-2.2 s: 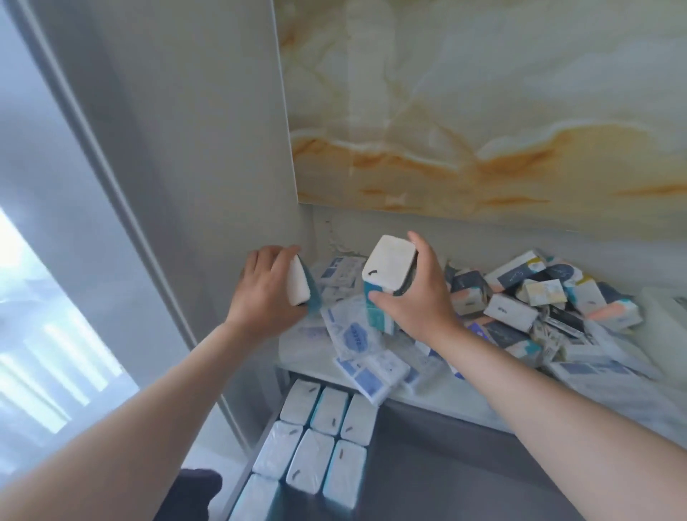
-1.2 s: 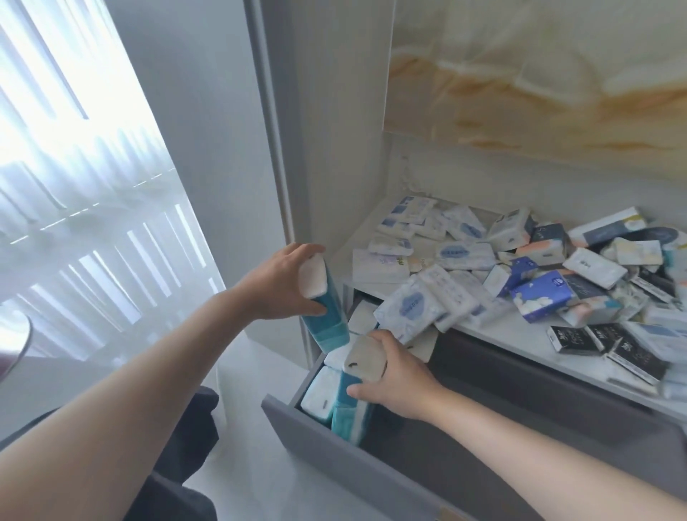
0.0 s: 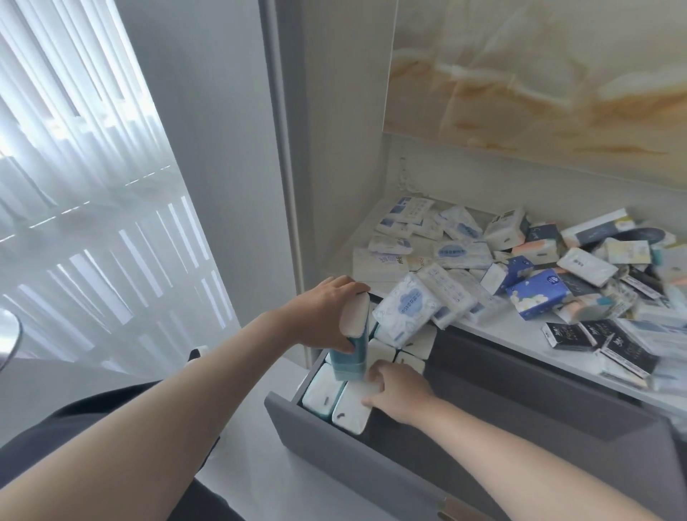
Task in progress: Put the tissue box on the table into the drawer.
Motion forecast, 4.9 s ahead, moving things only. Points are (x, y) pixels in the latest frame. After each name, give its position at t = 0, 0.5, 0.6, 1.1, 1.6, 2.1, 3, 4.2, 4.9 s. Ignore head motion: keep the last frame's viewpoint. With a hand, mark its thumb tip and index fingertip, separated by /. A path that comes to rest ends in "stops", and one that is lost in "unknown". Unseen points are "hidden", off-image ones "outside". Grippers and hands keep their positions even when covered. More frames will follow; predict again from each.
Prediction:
teal and white tissue pack: (352, 336) (407, 373) (412, 374) (397, 412) (381, 419) (395, 414) stops
white soft tissue pack: hidden hidden hidden hidden hidden (306, 368) (299, 373) (504, 381) (572, 428)
left hand: (355, 349)/(368, 285) (407, 377)/(419, 303) (406, 385)/(418, 315) (350, 406)/(378, 367) (360, 415)/(377, 365) (298, 340)/(299, 336) (295, 375)/(289, 373) (484, 359)/(495, 322) (541, 431)/(528, 400)
right hand: (364, 397)/(368, 375) (404, 379)/(410, 308) (413, 379)/(416, 315) (399, 445)/(400, 380) (378, 440)/(395, 383) (330, 351)/(329, 338) (319, 357)/(325, 350) (485, 348)/(483, 329) (604, 438)/(588, 421)

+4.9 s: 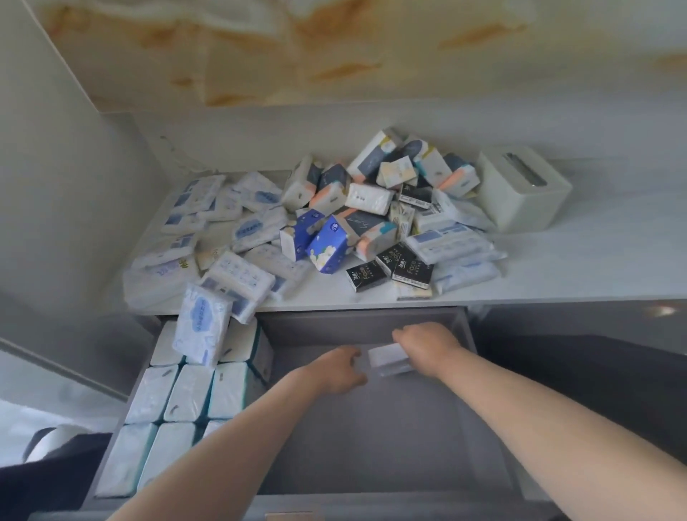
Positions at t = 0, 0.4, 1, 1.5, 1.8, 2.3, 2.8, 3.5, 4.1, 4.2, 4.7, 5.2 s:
white soft tissue pack: (391, 360) (411, 350) (421, 338) stops
white soft tissue pack: (159, 285) (159, 285) (159, 285) (159, 285) (159, 285) (159, 285) (159, 285) (166, 273) (281, 321) (300, 330) (352, 332) (412, 359)
white wipes pack with blue cloud logo: (202, 322) (202, 322) (202, 322) (216, 330) (217, 320) (198, 233) (230, 217) stops
flat white wipes pack with blue print: (238, 281) (238, 281) (238, 281) (232, 277) (236, 276) (235, 199) (248, 207) (264, 217) stops
left hand: (366, 377)/(358, 348) (406, 371)/(395, 346) (386, 340)/(388, 328) (199, 313)/(205, 296) (211, 324)/(180, 303) (171, 235)/(180, 231) (169, 264)/(156, 234) (153, 289)/(150, 248) (278, 311)/(276, 273) (300, 323)/(300, 286) (342, 329)/(324, 311) (392, 370)/(384, 341)
right hand: (419, 353)/(406, 343) (457, 368)/(442, 351) (397, 349)/(392, 346) (249, 289)/(248, 274) (237, 304)/(246, 258) (239, 206)/(240, 175) (233, 225)/(243, 196) (190, 285)/(171, 249) (321, 295)/(282, 297) (335, 301)/(299, 294) (362, 346)/(366, 316) (446, 354)/(425, 338)

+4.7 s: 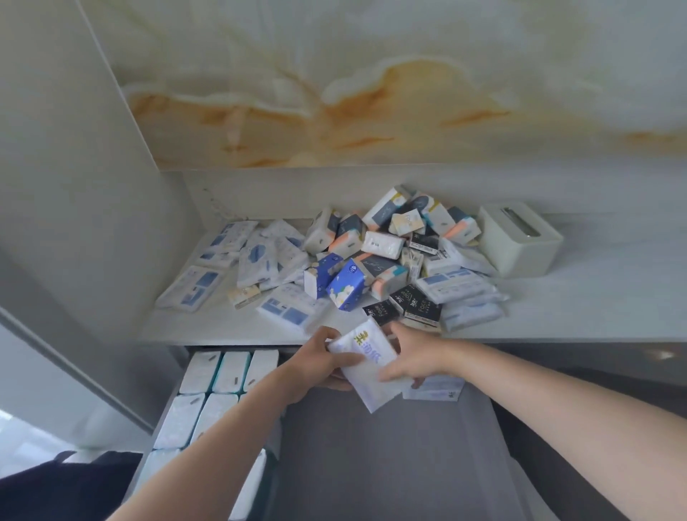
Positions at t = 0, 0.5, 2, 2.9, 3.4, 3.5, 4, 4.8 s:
white soft tissue pack: (370, 363) (424, 394) (436, 397) stops
navy, white and peach tissue pack: (381, 274) (381, 274) (377, 268) (387, 248) (308, 317) (300, 327) (308, 389) (300, 378)
blue floral tissue pack: (346, 286) (346, 286) (345, 273) (363, 291) stops
left hand: (362, 359)/(344, 344) (406, 403)/(397, 376) (358, 289)/(358, 266) (363, 263)/(352, 228) (318, 317)/(307, 281) (311, 327)/(296, 298) (273, 400)/(270, 360) (272, 412)/(270, 361)
right hand: (380, 375)/(382, 349) (456, 390)/(436, 374) (374, 281)/(391, 259) (399, 259)/(395, 219) (325, 316)/(311, 259) (314, 336)/(309, 294) (322, 400)/(318, 377) (313, 412)/(319, 415)

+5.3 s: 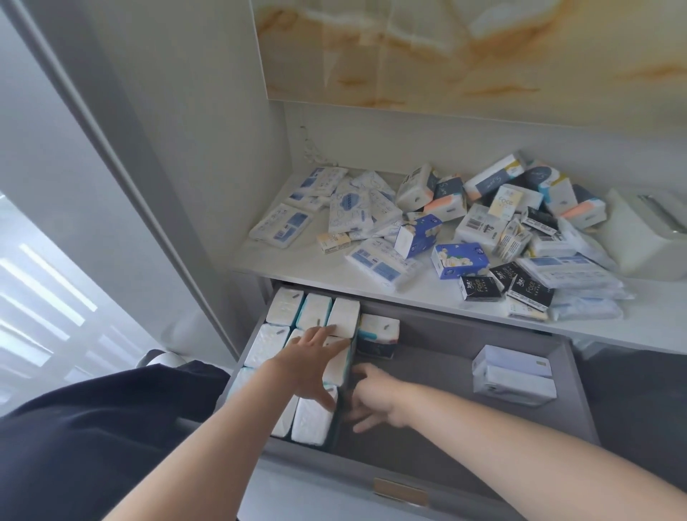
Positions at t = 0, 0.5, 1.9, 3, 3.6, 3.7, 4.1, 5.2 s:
navy, white and peach tissue pack: (495, 176) (495, 176) (482, 151) (380, 358) (379, 351) (379, 353) (377, 355) (372, 349)
left hand: (334, 407)/(349, 334) (382, 331)/(381, 296) (477, 170)/(475, 127) (373, 369)/(377, 334) (362, 346)/(366, 321) (361, 350)/(369, 320) (363, 346)/(369, 319) (434, 212)/(433, 183)
right hand: (357, 408)/(349, 377) (397, 304)/(384, 290) (497, 153)/(507, 126) (401, 369)/(399, 349) (375, 359)/(399, 331) (380, 366)/(388, 337) (406, 354)/(396, 331) (457, 212)/(443, 189)

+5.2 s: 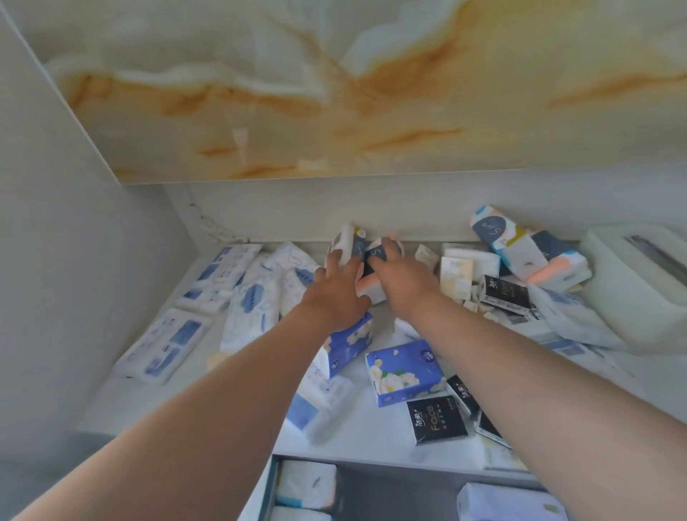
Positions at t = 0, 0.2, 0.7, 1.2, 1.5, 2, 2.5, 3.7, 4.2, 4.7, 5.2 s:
navy, white and peach tissue pack: (375, 272) (370, 270) (347, 286) (271, 512) outside outside outside outside stops
navy, white and peach tissue pack: (406, 327) (406, 327) (406, 327) (406, 327) (406, 327) (406, 327) (406, 327) (435, 322) (411, 298) (350, 299) outside
left hand: (365, 297)/(359, 256) (365, 295)/(353, 248) (337, 301)/(327, 257) (270, 506)/(265, 454) outside outside outside (418, 326)/(412, 299) (430, 323)/(400, 268) (375, 304)/(338, 258) (256, 512)/(251, 437)
right hand: (396, 290)/(375, 260) (388, 283)/(377, 258) (358, 315)/(354, 275) (259, 494)/(298, 446) outside outside outside (480, 328)/(451, 296) (419, 317)/(408, 273) (352, 342)/(351, 275) outside/(286, 466)

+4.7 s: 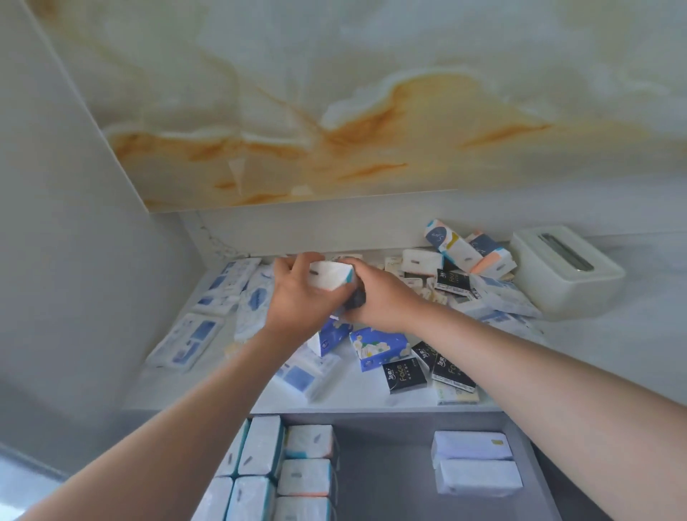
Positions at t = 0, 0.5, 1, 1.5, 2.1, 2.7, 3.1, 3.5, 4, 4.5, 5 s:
navy, white and peach tissue pack: (335, 284) (286, 430) outside outside outside outside outside outside outside outside hidden
navy, white and peach tissue pack: (338, 276) (338, 276) (338, 276) (338, 276) (338, 276) (338, 276) (342, 273) (340, 263) (303, 328) (294, 474) outside
left hand: (352, 285)/(325, 256) (278, 421)/(271, 379) outside/(286, 504) outside/(291, 488) outside/(294, 486) (314, 323)/(316, 303) (344, 289)/(319, 260) (337, 274)/(321, 252) (302, 368)/(273, 299) outside/(276, 433) outside/(305, 500)
right hand: (337, 314)/(335, 268) (300, 434)/(296, 399) outside outside/(301, 517) outside/(302, 503) (359, 305)/(346, 303) (354, 289)/(350, 259) (362, 279)/(361, 243) (305, 308)/(306, 323) (296, 477)/(295, 457) outside

